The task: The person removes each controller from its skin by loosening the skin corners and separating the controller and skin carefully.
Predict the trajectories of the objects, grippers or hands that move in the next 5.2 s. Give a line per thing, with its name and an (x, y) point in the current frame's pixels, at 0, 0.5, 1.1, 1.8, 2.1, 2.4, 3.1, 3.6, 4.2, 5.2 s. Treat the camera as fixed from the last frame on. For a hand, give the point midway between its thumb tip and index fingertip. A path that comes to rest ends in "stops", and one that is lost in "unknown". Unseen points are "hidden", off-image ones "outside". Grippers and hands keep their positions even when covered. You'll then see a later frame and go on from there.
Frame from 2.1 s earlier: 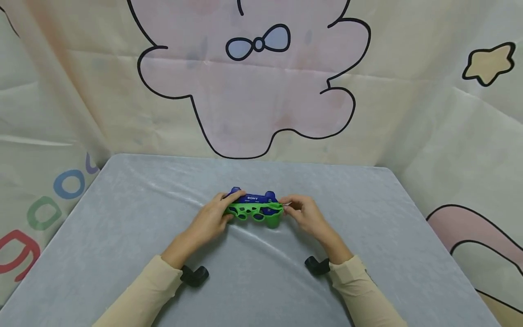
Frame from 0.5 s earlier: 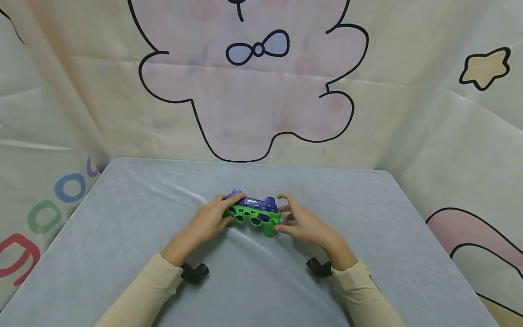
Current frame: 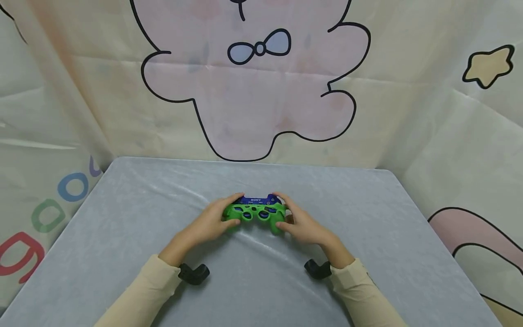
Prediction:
blue game controller: (256, 206) (257, 205) (260, 203) (260, 207) (260, 207) (259, 210) (262, 214) stops
green silicone controller skin: (256, 213) (257, 206) (260, 203) (260, 207) (259, 207) (258, 210) (260, 216) stops
left hand: (244, 208) (240, 210) (235, 201) (235, 203) (238, 204) (235, 208) (237, 211) (245, 220) (243, 223) (240, 214)

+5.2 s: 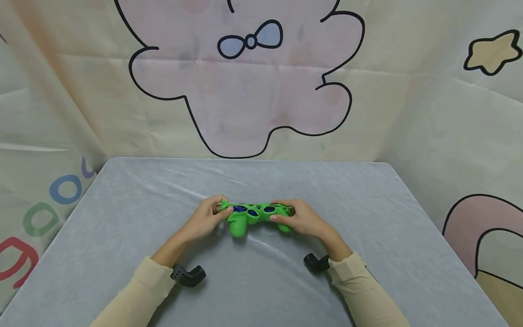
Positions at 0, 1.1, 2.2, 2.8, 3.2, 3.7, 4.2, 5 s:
blue game controller: (259, 213) (256, 208) (252, 203) (253, 205) (253, 206) (248, 200) (246, 203) (245, 204)
green silicone controller skin: (257, 213) (256, 209) (253, 204) (254, 206) (254, 207) (250, 200) (248, 203) (247, 206)
right hand: (274, 211) (274, 207) (284, 202) (281, 205) (283, 203) (275, 202) (273, 211) (272, 210)

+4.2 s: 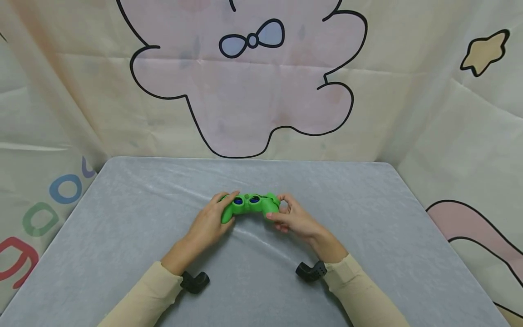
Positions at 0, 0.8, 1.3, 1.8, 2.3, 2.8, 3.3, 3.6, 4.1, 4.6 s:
blue game controller: (248, 203) (246, 205) (244, 201) (245, 202) (246, 203) (245, 202) (246, 205) (247, 204) (252, 206) (258, 209)

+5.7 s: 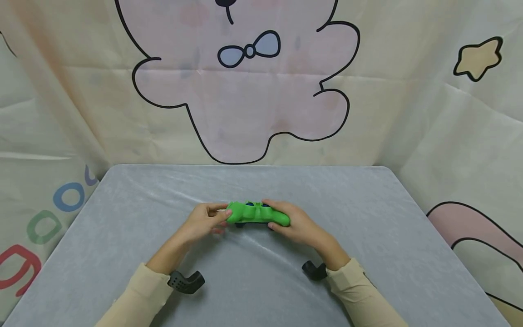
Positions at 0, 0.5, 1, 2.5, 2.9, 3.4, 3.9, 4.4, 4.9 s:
left hand: (233, 209) (232, 208) (233, 208) (236, 220) (231, 220) (232, 216) (236, 207) stops

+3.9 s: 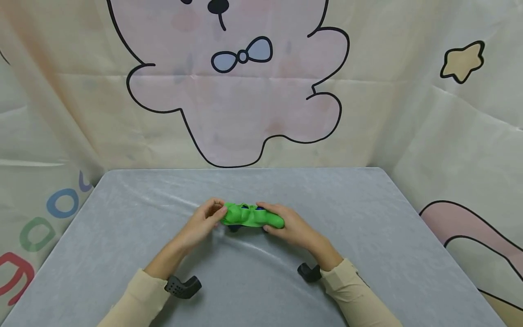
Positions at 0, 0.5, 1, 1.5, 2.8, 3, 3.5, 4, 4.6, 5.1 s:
right hand: (264, 217) (266, 218) (264, 213) (269, 217) (275, 229) (276, 231) (274, 224) stops

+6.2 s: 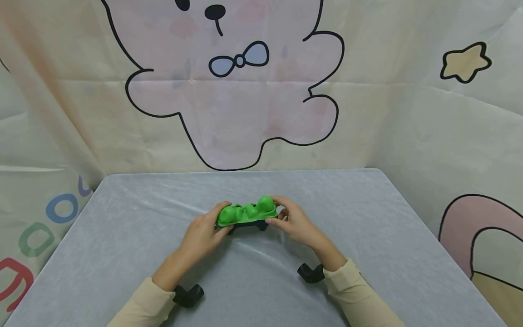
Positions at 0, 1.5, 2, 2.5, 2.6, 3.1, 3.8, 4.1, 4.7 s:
left hand: (234, 216) (236, 205) (231, 204) (228, 204) (227, 204) (227, 203) (230, 214) stops

